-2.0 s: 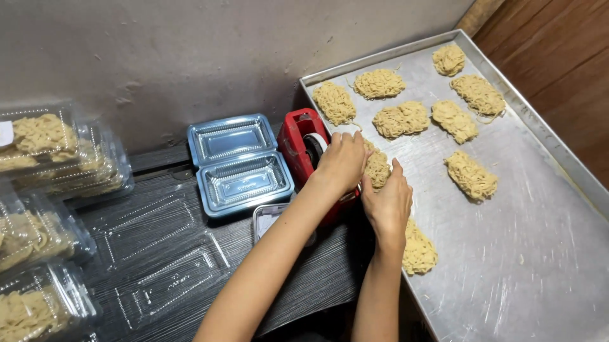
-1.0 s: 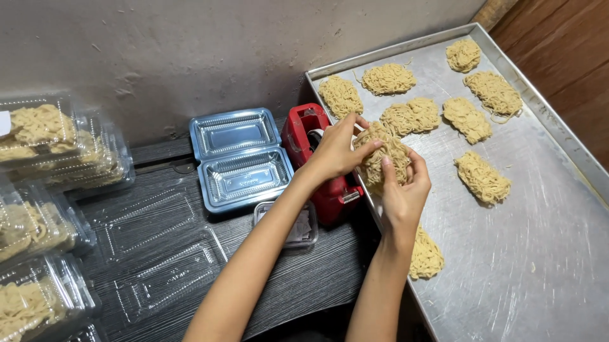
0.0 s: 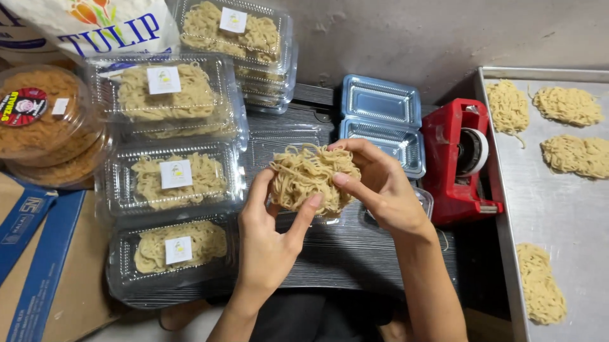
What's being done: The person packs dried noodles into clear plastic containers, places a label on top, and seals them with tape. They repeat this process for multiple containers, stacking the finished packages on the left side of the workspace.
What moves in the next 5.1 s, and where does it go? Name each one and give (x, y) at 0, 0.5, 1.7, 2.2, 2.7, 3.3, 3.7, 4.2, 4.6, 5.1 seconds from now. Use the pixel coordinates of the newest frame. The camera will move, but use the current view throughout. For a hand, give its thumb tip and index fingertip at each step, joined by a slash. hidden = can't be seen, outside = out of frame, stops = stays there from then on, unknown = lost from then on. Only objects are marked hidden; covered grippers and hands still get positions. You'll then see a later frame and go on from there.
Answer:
dried noodle bundle: (314, 180) (300, 199) (302, 214) (301, 214) (322, 214) (327, 222) (317, 224) (303, 230) (299, 229) (296, 228)
clear plastic clamshell container: (288, 157) (288, 157) (292, 192) (294, 194) (313, 191) (312, 196) (309, 199) (303, 208) stops
loose noodle strand: (444, 239) (444, 239) (444, 239) (444, 239) (444, 239) (436, 231) (440, 241) hidden hidden hidden
left hand: (317, 197)/(294, 171) (289, 208)/(276, 187) (295, 222)/(288, 209) (292, 243)/(296, 223) (335, 241)/(314, 229) (323, 245)/(330, 222) (314, 245)/(322, 235) (298, 252)/(295, 231) (284, 253)/(290, 232) (291, 249)/(294, 229)
right hand: (334, 177)/(329, 153) (306, 192)/(302, 180) (317, 217)/(311, 202) (306, 233)/(306, 215) (445, 240)/(455, 232) (443, 239)/(442, 229) (448, 242)/(442, 232) (329, 235)/(323, 225) (303, 248)/(301, 234) (309, 243)/(311, 241)

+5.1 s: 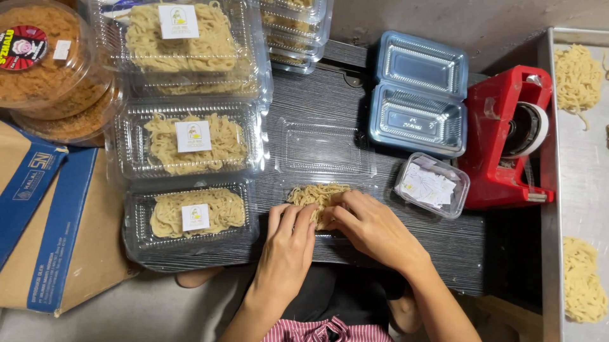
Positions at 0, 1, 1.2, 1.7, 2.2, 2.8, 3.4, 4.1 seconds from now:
dried noodle bundle: (319, 204) (324, 207) (324, 211) (327, 208) (337, 197) (350, 202) (342, 203) (337, 202)
left hand: (313, 226)/(317, 204) (316, 219)/(310, 207) (312, 224)/(307, 209) (310, 231)/(295, 211) (332, 214)/(320, 195) (357, 209)/(357, 180) (340, 210)/(341, 187) (331, 206)/(338, 189)
right hand: (332, 220)/(334, 219) (321, 217)/(357, 224) (318, 223)/(344, 216) (338, 203)/(334, 191) (360, 204)/(351, 185) (355, 220)/(365, 168) (346, 210)/(361, 183) (337, 209)/(344, 180)

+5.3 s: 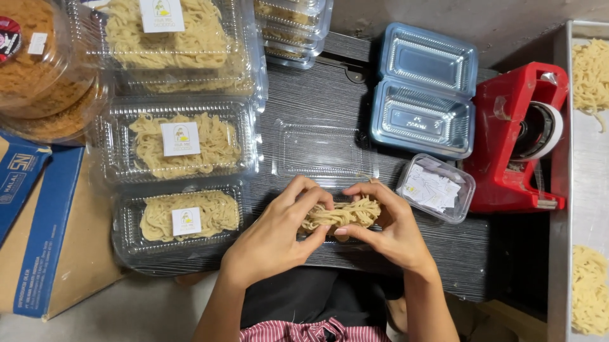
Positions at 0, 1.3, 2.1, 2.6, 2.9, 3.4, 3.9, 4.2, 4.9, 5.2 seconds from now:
dried noodle bundle: (341, 215) (331, 206) (336, 202) (334, 194) (333, 196) (331, 196) (327, 199) (331, 201) (333, 209) (340, 203)
left hand: (329, 224)/(329, 212) (344, 228)/(341, 196) (323, 218)/(321, 193) (311, 222)/(318, 186) (317, 215)/(323, 191) (326, 214)/(327, 201) (328, 218)/(324, 188) (314, 205)/(319, 192) (315, 210)/(320, 209) (324, 218)/(335, 210)
right hand: (338, 233)/(346, 194) (341, 216)/(355, 139) (350, 200)/(352, 188) (344, 204)/(356, 160) (327, 215)/(345, 188) (338, 197)/(343, 187) (352, 191)/(350, 192) (353, 204)/(359, 177) (345, 213)/(351, 203) (349, 200)/(360, 191)

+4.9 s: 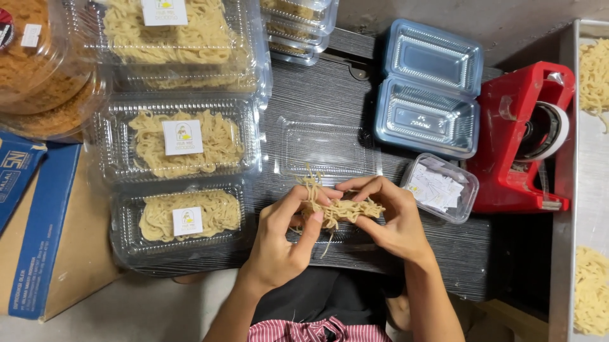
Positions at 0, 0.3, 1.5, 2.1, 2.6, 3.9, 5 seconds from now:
dried noodle bundle: (338, 210) (344, 203) (362, 212) (343, 184) (329, 207) (340, 217) (338, 227)
clear plastic clamshell container: (325, 179) (325, 179) (325, 179) (325, 179) (325, 179) (333, 187) (332, 194)
left hand: (321, 212)/(325, 210) (330, 220)/(341, 212) (369, 232)/(367, 195) (332, 186)/(335, 159) (331, 207)/(324, 185) (324, 209)/(324, 202) (319, 214)/(328, 194)
right hand: (349, 214)/(355, 204) (352, 200)/(364, 191) (465, 205)/(365, 152) (346, 219)/(335, 210) (350, 248)/(360, 231) (351, 224)/(362, 195) (349, 218)/(349, 199)

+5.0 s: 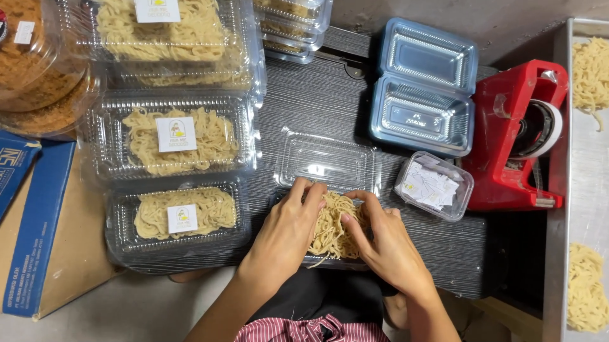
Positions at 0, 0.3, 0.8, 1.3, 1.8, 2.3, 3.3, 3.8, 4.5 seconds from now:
dried noodle bundle: (334, 226) (332, 229) (332, 231) (328, 234) (331, 235) (336, 231) (341, 231) (330, 228) (315, 225)
clear plastic clamshell container: (327, 194) (327, 196) (330, 197) (326, 202) (329, 202) (336, 201) (337, 201) (335, 198) (312, 201)
left hand: (315, 213)/(324, 193) (323, 213)/(315, 210) (301, 217)/(316, 200) (285, 231)/(306, 214) (312, 215)/(328, 193) (312, 212)/(332, 201) (322, 233)/(337, 226) (334, 263)/(339, 254) (318, 253)/(319, 251)
right hand: (345, 217)/(345, 198) (341, 223)/(344, 212) (340, 219)/(342, 216) (340, 233)/(344, 217) (350, 235)/(344, 209) (357, 245)/(349, 228) (359, 250)/(353, 237) (361, 216)/(372, 188) (355, 199)/(353, 180)

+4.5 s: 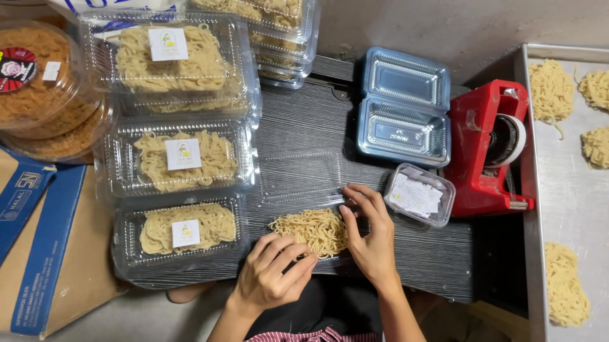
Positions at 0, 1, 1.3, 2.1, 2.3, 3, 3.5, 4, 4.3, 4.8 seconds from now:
dried noodle bundle: (309, 232) (321, 222) (321, 225) (328, 208) (330, 187) (329, 172) stops
clear plastic clamshell container: (305, 210) (320, 224) (318, 225) (326, 209) (327, 186) (324, 175) stops
left hand: (313, 259)/(313, 257) (291, 240)/(292, 241) (300, 277)/(293, 271) (353, 240)/(349, 218) (343, 216)/(357, 199) (349, 212)/(355, 190) stops
right hand: (345, 207)/(342, 189) (365, 244)/(361, 239) (366, 249)/(357, 247) (404, 247)/(390, 243) (458, 230)/(449, 221) (521, 192)/(520, 202) (539, 192)/(536, 187) (531, 201)/(545, 196) (530, 201)/(543, 199) (531, 208)/(539, 206)

